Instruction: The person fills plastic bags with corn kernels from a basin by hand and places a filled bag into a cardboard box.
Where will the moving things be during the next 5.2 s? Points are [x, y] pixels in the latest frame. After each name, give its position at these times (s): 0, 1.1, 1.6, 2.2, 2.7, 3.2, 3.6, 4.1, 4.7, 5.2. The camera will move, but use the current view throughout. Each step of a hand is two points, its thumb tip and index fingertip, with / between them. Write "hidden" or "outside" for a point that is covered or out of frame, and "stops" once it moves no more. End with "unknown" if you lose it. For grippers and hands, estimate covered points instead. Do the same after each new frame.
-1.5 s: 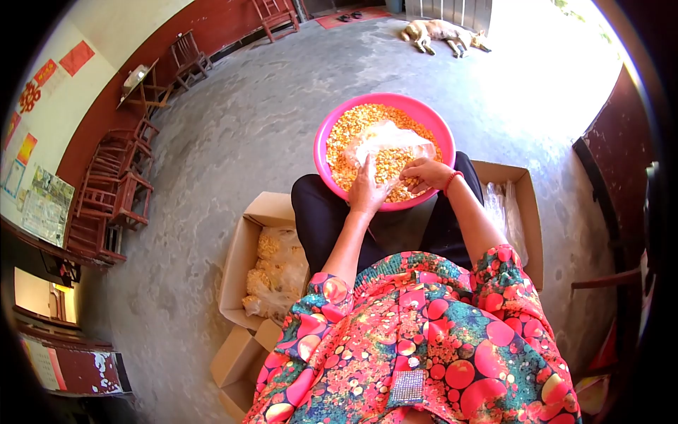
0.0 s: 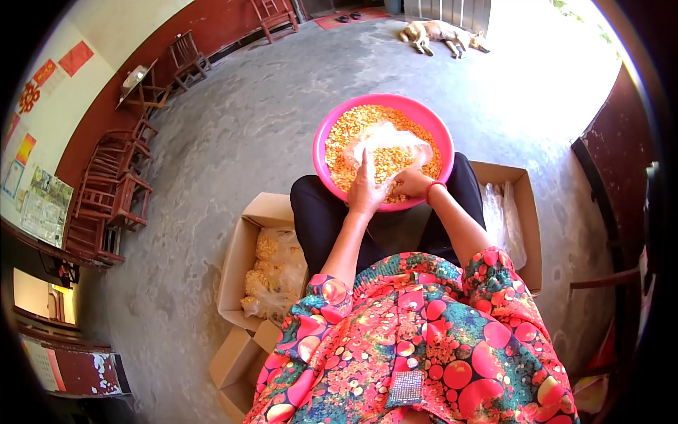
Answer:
right hand: [392, 194]/[395, 188] [401, 150]/[396, 151] [388, 195]/[399, 192] [393, 178]/[395, 183] [394, 168]/[393, 174] [395, 163]/[395, 169] [386, 195]/[394, 192] [390, 191]/[393, 193] [395, 171]/[391, 174] [396, 154]/[393, 148]

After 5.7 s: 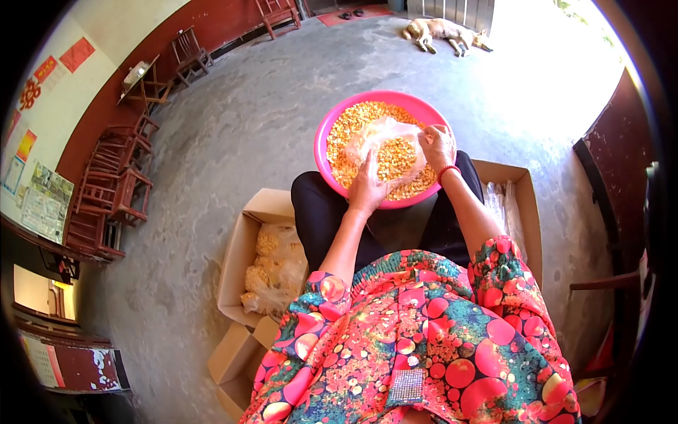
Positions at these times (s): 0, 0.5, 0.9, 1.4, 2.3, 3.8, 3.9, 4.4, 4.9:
right hand: [421, 136]/[424, 132] [419, 148]/[425, 155] [387, 193]/[394, 190] [388, 194]/[390, 190] [411, 153]/[406, 149] [388, 191]/[388, 191] [389, 188]/[390, 191] [403, 159]/[397, 155] [412, 152]/[410, 149]

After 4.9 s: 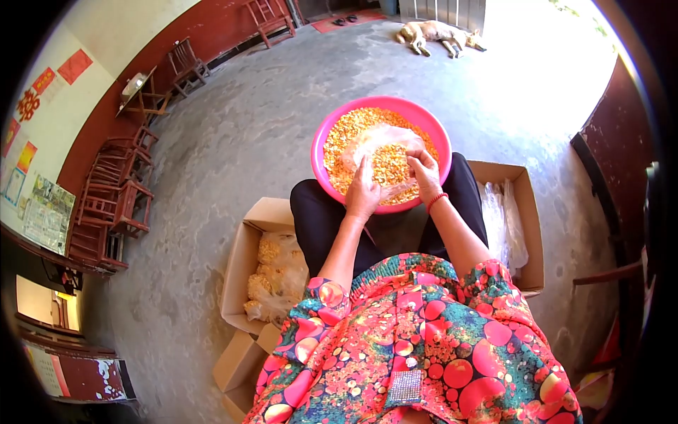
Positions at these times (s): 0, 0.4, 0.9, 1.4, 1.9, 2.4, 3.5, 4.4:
clear plastic bag with corn kernels: [386, 158] [386, 160] [374, 129] [365, 123] [373, 145] [381, 147] stops
left hand: [375, 182]/[364, 154] [373, 182]/[363, 154] [345, 132]/[340, 115] [333, 120]/[319, 98] [354, 165]/[344, 135] [370, 169]/[355, 136] [367, 187]/[361, 154] [372, 186]/[362, 154]
right hand: [407, 158]/[405, 155] [426, 139]/[435, 131] [417, 98]/[413, 98] [401, 87]/[396, 85] [418, 122]/[417, 122] [378, 185]/[379, 176] [384, 153]/[381, 157] [386, 196]/[391, 193]

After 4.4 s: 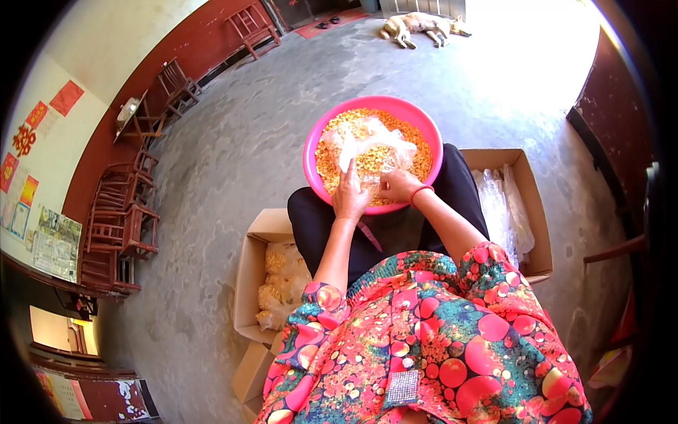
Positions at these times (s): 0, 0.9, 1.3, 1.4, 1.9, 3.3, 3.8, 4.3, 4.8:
right hand: [380, 196]/[385, 192] [381, 178]/[381, 184] [380, 163]/[378, 164] [372, 161]/[370, 159] [383, 194]/[389, 189] [393, 161]/[387, 157] [376, 202]/[381, 197] [378, 184]/[380, 189] [392, 158]/[386, 150]

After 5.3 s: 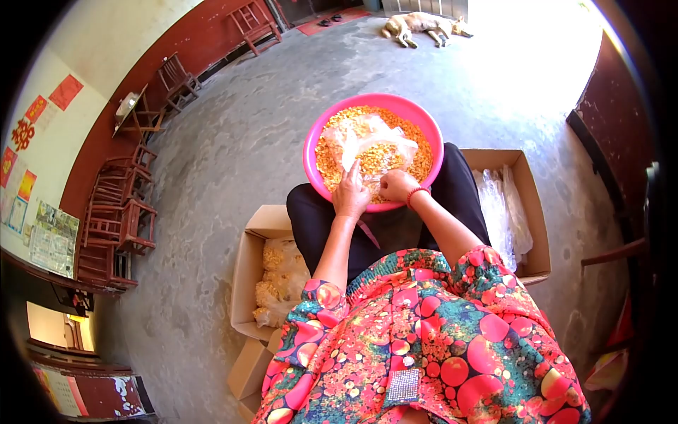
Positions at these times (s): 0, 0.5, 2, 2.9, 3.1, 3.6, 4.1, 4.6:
right hand: [382, 189]/[386, 188] [374, 199]/[379, 196] [373, 201]/[380, 198] [360, 161]/[357, 160] [375, 167]/[374, 166] [371, 200]/[378, 195] [375, 191]/[373, 192] [392, 158]/[392, 151]

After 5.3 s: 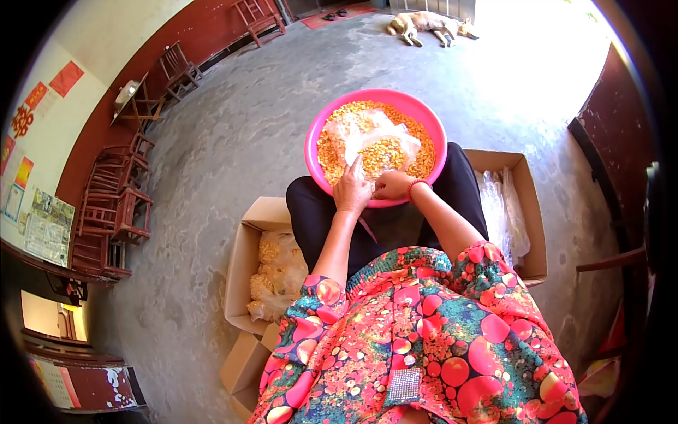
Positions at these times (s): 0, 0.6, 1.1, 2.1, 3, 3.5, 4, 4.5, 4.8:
right hand: [375, 195]/[380, 192] [380, 190]/[378, 192] [397, 158]/[394, 158] [381, 190]/[378, 190] [395, 181]/[395, 180] [369, 198]/[379, 191] [375, 192]/[379, 195] [388, 146]/[388, 139] [412, 142]/[420, 131]

